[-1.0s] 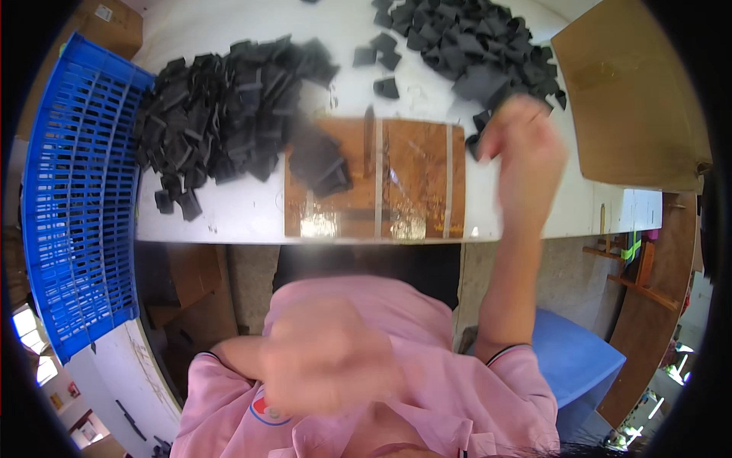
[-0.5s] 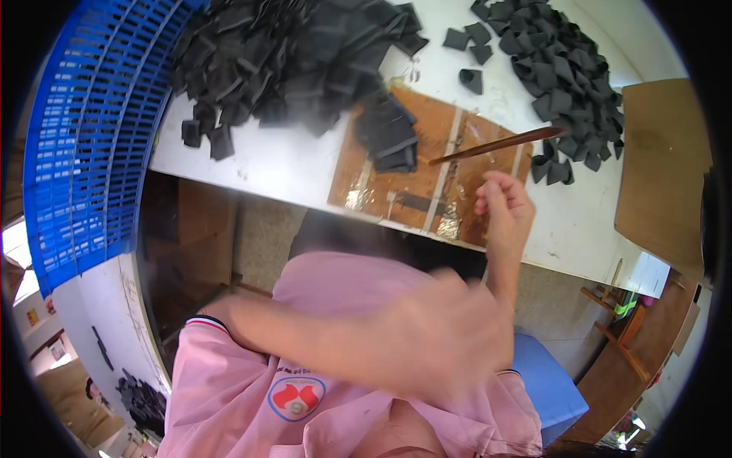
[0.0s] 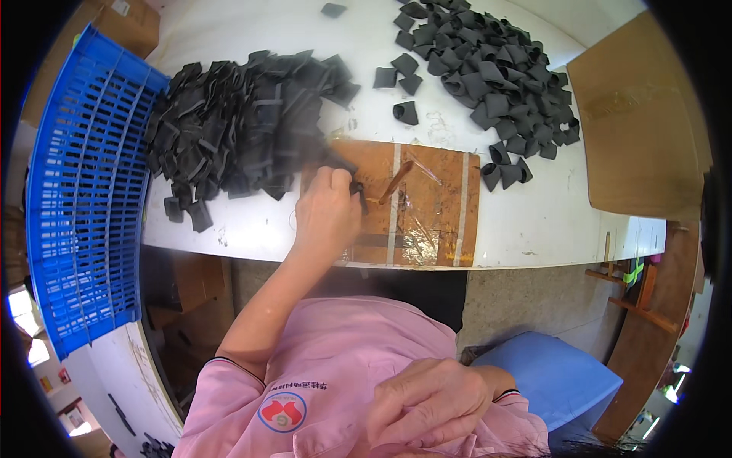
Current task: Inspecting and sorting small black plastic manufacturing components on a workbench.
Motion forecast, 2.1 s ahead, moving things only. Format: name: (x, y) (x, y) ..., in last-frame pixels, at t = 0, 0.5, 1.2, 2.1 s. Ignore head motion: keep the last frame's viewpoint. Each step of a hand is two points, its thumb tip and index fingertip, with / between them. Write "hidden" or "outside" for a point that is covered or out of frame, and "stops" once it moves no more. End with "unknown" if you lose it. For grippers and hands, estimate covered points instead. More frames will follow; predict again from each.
small black fabric sleeve: (356, 192) (357, 192) hidden (384, 227)
left hand: (353, 198)/(347, 178) (345, 194)/(343, 188) (348, 190)/(341, 182) (368, 223)/(366, 209)
right hand: (416, 436)/(385, 437) (483, 449)/(452, 447) (397, 274)/(386, 281) (393, 219)/(395, 217)

